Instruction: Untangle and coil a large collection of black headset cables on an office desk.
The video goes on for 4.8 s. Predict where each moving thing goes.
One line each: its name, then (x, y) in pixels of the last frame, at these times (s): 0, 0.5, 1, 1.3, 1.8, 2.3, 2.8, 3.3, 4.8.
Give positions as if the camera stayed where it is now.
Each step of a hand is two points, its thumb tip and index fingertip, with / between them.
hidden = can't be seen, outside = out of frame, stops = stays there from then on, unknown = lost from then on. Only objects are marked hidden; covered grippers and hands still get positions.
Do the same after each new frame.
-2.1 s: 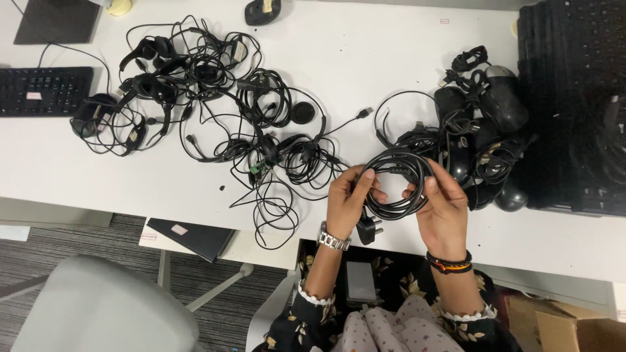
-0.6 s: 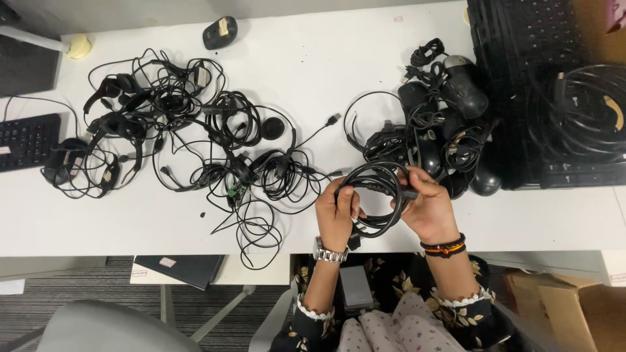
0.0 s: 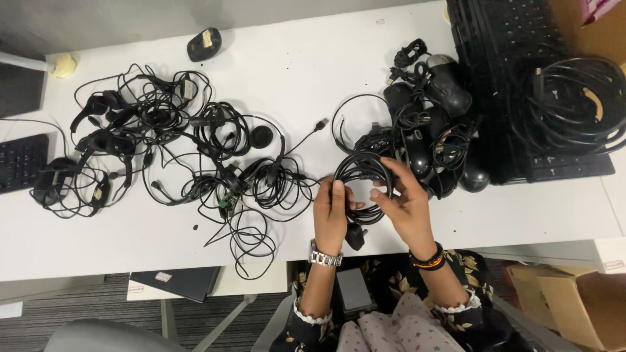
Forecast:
coiled black power cable: (363, 188) (410, 152) (455, 93) (457, 94) (449, 99) stops
black headset with microphone and cable: (267, 171) (267, 171) (267, 171) (267, 171) (267, 171) (270, 161) (272, 162) (267, 152) (347, 164)
left hand: (339, 182)/(349, 185) (390, 182)/(384, 163) (457, 133)/(412, 104) (453, 130)/(415, 108) (432, 151)/(409, 122) (302, 180)/(298, 164) (275, 180)/(262, 171) (262, 193)/(249, 179) (369, 201)/(323, 157)
right hand: (374, 193)/(387, 158) (437, 152)/(443, 130) (458, 109)/(493, 76) (451, 113)/(465, 89) (447, 118)/(460, 94) (332, 178)/(327, 166) (305, 183)/(300, 166) (300, 193)/(292, 146) (350, 210)/(335, 187)

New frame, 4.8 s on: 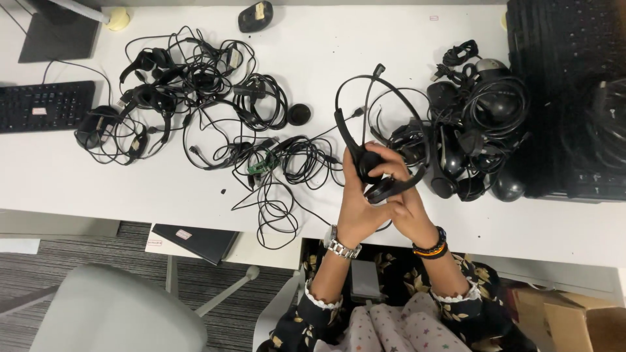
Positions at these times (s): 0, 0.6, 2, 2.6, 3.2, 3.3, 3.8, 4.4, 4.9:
black headset with microphone and cable: (381, 156) (292, 147) (309, 147) (300, 165) (231, 164) (231, 162) (272, 173) (398, 165) (396, 154)
left hand: (405, 194)/(363, 144) (337, 172)/(288, 144) (336, 171)/(308, 153) (341, 173)/(269, 160) (264, 168)/(207, 170) (271, 168)/(212, 168) (310, 177)/(236, 164) (384, 209)/(351, 152) (332, 188)/(329, 174)
right hand: (387, 199)/(372, 175) (380, 221)/(374, 225) (437, 182)/(420, 136) (377, 203)/(381, 182) (333, 211)/(320, 169) (344, 210)/(348, 157) (353, 156)/(345, 142) (390, 186)/(403, 144) (412, 176)/(467, 155)

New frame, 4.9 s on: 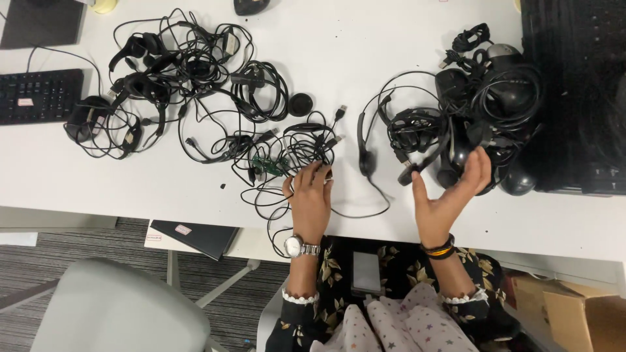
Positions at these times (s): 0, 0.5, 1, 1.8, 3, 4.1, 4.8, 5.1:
black headset with microphone and cable: (401, 152) (401, 152) (379, 136) (392, 167) (394, 165) (394, 168) (390, 173) (395, 171)
left hand: (331, 184)/(328, 169) (278, 167)/(283, 156) (341, 148)/(313, 115) (363, 147)/(370, 138) (212, 129)/(222, 132) (316, 140)/(320, 136) (347, 137)/(354, 136) (330, 144)/(337, 145)
right hand: (414, 172)/(472, 151) (326, 214)/(332, 210) (399, 155)/(383, 161) (413, 140)/(373, 161) (444, 91)/(430, 85) (449, 86)/(434, 93) (379, 126)/(370, 133) (487, 83)/(470, 92)

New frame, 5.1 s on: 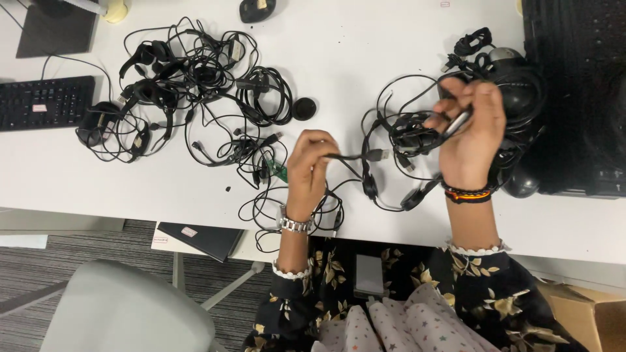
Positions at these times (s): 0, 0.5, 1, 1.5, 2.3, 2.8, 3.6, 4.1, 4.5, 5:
black headset with microphone and cable: (396, 174) (400, 173) (398, 176) (395, 181) (398, 167) (400, 168) (402, 140) (393, 155) (389, 159) (372, 180)
left hand: (330, 148)/(337, 149) (282, 138)/(286, 129) (377, 168)/(375, 116) (358, 171)/(367, 165) (294, 152)/(300, 137) (290, 177)/(293, 171) (369, 163)/(335, 135) (382, 169)/(349, 115) (337, 167)/(370, 176) (364, 222)/(400, 144)
right hand: (488, 85)/(470, 95) (532, 96)/(512, 97) (459, 113)/(440, 125) (398, 133)/(373, 129) (347, 197)/(341, 185) (433, 153)/(448, 136) (444, 134)/(448, 122) (463, 158)/(470, 143) (457, 141)/(462, 126) (414, 137)/(411, 121)

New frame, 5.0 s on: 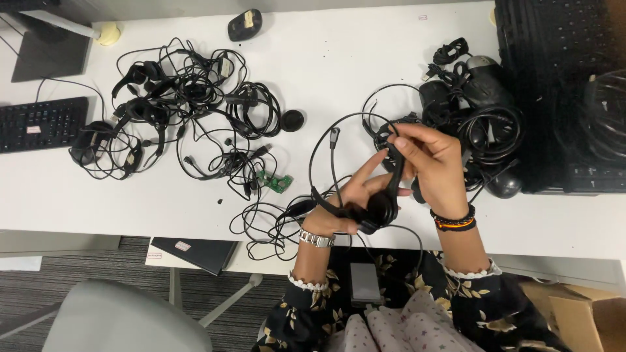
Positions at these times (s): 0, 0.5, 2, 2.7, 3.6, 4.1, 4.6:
black headset with microphone and cable: (360, 186) (339, 166) (339, 195) (348, 168) (301, 167) (270, 170) (350, 186)
left hand: (353, 226)/(385, 150) (358, 194)/(336, 132) (313, 165)/(322, 162) (325, 177)/(312, 129) (309, 170)/(316, 149) (307, 164)/(225, 157) (375, 230)/(365, 158)
right hand: (399, 142)/(395, 128) (357, 199)/(357, 175) (355, 214)/(344, 180) (375, 194)/(376, 176) (372, 197)/(367, 179) (390, 213)/(378, 200) (379, 187)/(382, 179)

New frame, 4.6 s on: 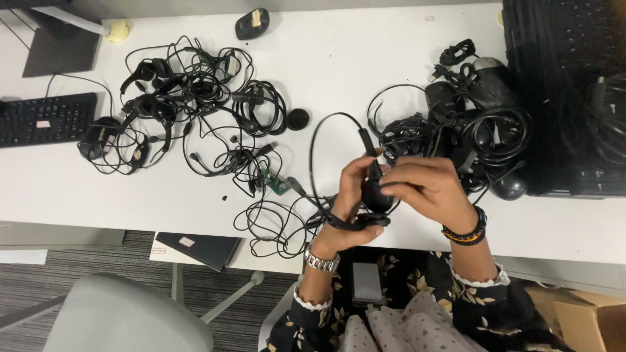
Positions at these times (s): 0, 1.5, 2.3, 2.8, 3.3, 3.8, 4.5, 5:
black headset with microphone and cable: (354, 186) (378, 184) (397, 189) (407, 217) (437, 137) (443, 147) (427, 201) (401, 211)
left hand: (379, 230)/(370, 158) (377, 190)/(358, 150) (335, 170)/(332, 169) (368, 180)/(369, 175) (387, 205)/(383, 189) (340, 193)/(353, 169) (346, 174)/(347, 169) (357, 163)/(359, 158)
right hand: (383, 188)/(387, 180) (405, 228)/(414, 188) (406, 215)/(395, 195) (441, 231)/(438, 218) (433, 175)/(437, 164) (458, 178)/(443, 167) (452, 232)/(437, 218) (439, 214)/(435, 208)

